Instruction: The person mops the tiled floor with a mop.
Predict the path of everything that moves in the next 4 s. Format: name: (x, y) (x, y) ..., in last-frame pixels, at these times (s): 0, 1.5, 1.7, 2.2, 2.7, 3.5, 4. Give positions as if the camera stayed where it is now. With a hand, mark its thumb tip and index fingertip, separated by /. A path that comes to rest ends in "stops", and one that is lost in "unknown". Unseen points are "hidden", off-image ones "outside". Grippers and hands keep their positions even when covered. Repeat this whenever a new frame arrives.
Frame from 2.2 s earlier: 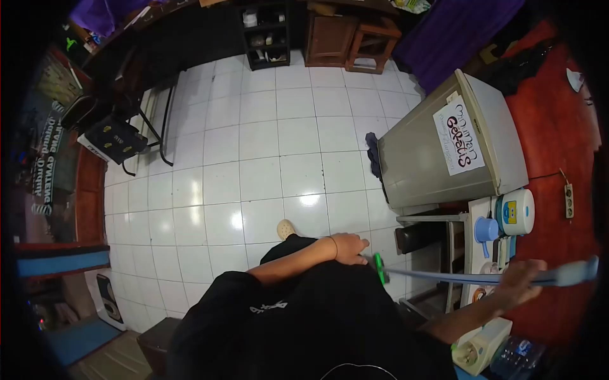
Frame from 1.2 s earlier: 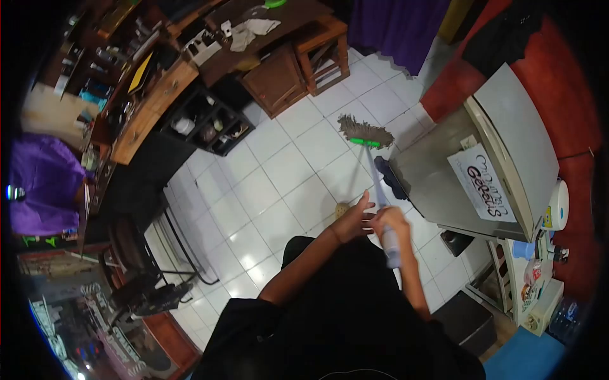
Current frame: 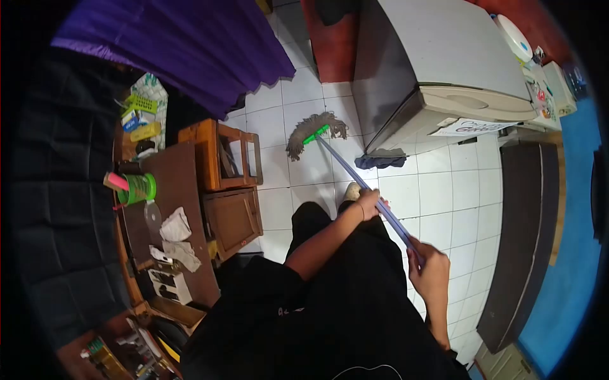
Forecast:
string mop with blue handle and green head clamp: (353, 175) (314, 122) (307, 126) (298, 147) (268, 119) (262, 117) (266, 128)
left hand: (378, 191)/(379, 192) (330, 162)/(330, 159) (326, 164)/(324, 159) (326, 171)/(325, 177) (295, 148)/(294, 147) (295, 134)/(294, 132) (293, 166)/(291, 160)
right hand: (415, 250)/(413, 237) (318, 210)/(325, 197) (301, 205)/(309, 193) (312, 237)/(327, 230) (269, 174)/(278, 167) (262, 140)/(272, 136) (286, 194)/(297, 191)

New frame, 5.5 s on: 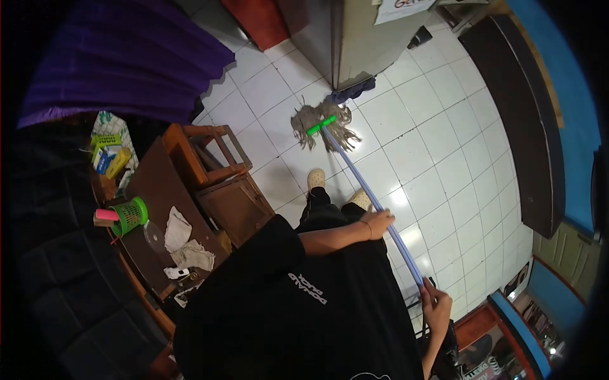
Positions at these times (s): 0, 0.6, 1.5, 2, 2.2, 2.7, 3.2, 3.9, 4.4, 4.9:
string mop with blue handle and green head clamp: (366, 190) (294, 114) (333, 184) (289, 149) (333, 186) (398, 265) (288, 204) (364, 254) (326, 233) (315, 231)
left hand: (384, 229)/(390, 222) (315, 161)/(323, 137) (354, 213)/(356, 207) (314, 185)/(314, 166) (354, 218)/(357, 201) (421, 291)/(421, 285) (319, 223)/(313, 205) (392, 268)/(393, 258) (356, 240)/(355, 236) (340, 238)/(338, 228)
right hand: (425, 288)/(428, 280) (337, 175)/(341, 169) (405, 292)/(411, 290) (335, 206)/(338, 207) (390, 254)/(392, 249) (456, 341)/(460, 331) (338, 260)/(341, 250) (435, 334)/(442, 322) (390, 314)/(393, 304) (373, 285)/(372, 273)

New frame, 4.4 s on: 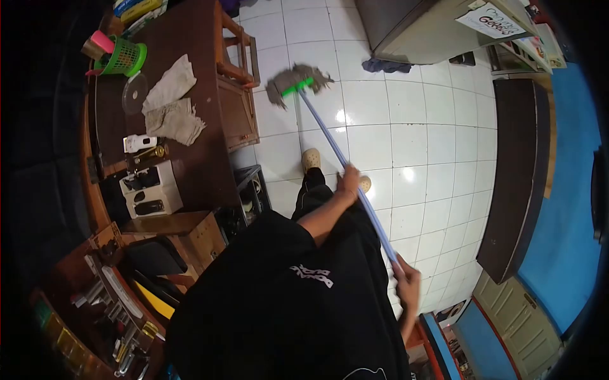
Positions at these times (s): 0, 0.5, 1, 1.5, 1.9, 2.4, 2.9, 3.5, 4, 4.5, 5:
string mop with blue handle and green head clamp: (340, 157) (337, 145) (406, 251) (330, 193) (335, 204) (372, 254) (332, 177) (388, 259) (392, 255) (415, 179) (414, 240)
left hand: (357, 183)/(357, 179) (347, 172)/(348, 161) (407, 261)/(410, 256) (346, 208)/(346, 193) (350, 215)/(349, 211) (377, 271)/(381, 267) (335, 199)/(337, 180) (386, 288)/(390, 276) (381, 283)/(384, 278) (391, 226)/(401, 200) (395, 246)/(407, 236)
right hand: (396, 264)/(398, 255) (379, 228)/(380, 215) (446, 321)/(449, 310) (385, 274)/(387, 262) (387, 290)/(390, 278) (411, 347)/(416, 337) (365, 263)/(369, 253) (421, 347)/(416, 347) (401, 349)/(398, 345) (406, 237)/(403, 242) (427, 317)/(420, 322)

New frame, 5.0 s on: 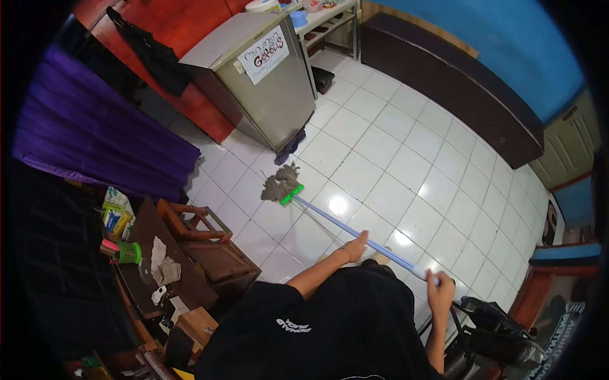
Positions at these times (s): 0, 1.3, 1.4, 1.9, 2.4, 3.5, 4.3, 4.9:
string mop with blue handle and green head clamp: (348, 230) (346, 211) (358, 218) (410, 244) (316, 231) (371, 255) (293, 260) (391, 269)
left hand: (365, 250)/(367, 233) (391, 250)/(391, 237) (403, 251)/(404, 240) (448, 252)/(444, 245) (366, 240)/(354, 227) (406, 256)/(401, 249) (324, 258)/(314, 249) (430, 285)/(429, 274)
right hand: (430, 272)/(435, 283) (416, 251)/(421, 256) (436, 258)/(443, 261) (524, 248)/(519, 250) (402, 245)/(404, 252) (501, 249)/(496, 250) (370, 272)/(379, 267) (492, 292)/(493, 289)

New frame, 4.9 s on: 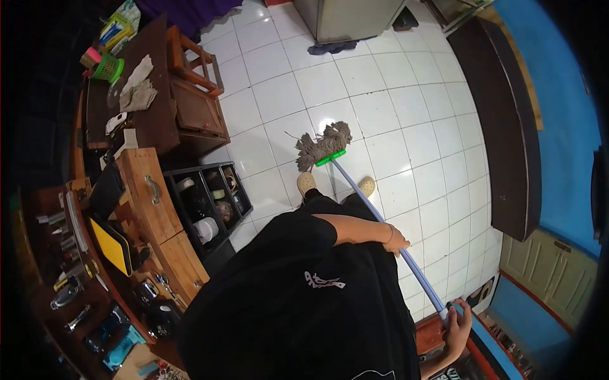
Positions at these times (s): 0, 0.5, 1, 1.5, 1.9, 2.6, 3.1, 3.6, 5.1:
string mop with blue handle and green head clamp: (377, 216) (332, 145) (313, 109) (384, 211) (374, 179) (376, 99) (430, 212) (424, 179) (449, 154)
left hand: (396, 257)/(400, 245) (357, 180)/(361, 167) (341, 171)/(340, 151) (394, 252)/(400, 244) (382, 220)/(384, 216) (382, 172)/(380, 149) (409, 244)/(419, 238) (398, 206)/(408, 193) (428, 178)/(432, 167)
right hand: (456, 307)/(456, 304) (401, 208)/(399, 205) (357, 174)/(354, 156) (436, 308)/(440, 294) (422, 274)/(424, 265) (390, 153)/(391, 145) (467, 299)/(464, 296) (445, 253)/(444, 247) (492, 230)/(490, 225)

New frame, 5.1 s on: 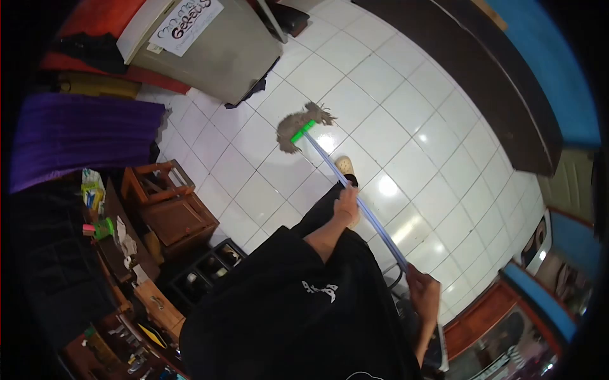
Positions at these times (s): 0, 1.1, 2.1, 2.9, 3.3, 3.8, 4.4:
string mop with blue handle and green head clamp: (344, 181) (406, 152) (388, 73) (451, 87) (361, 32) (413, 63) (480, 101)
left hand: (356, 204)/(355, 189) (447, 193)/(445, 181) (413, 108)/(406, 90) (483, 121)/(481, 118) (391, 58)/(383, 49) (443, 88)/(439, 87) (513, 127)/(510, 122)
right hand: (411, 275)/(411, 266) (524, 233)/(524, 219) (455, 101)/(450, 96) (535, 122)/(530, 119) (431, 45)/(426, 43) (494, 85)/(489, 82) (555, 137)/(552, 129)

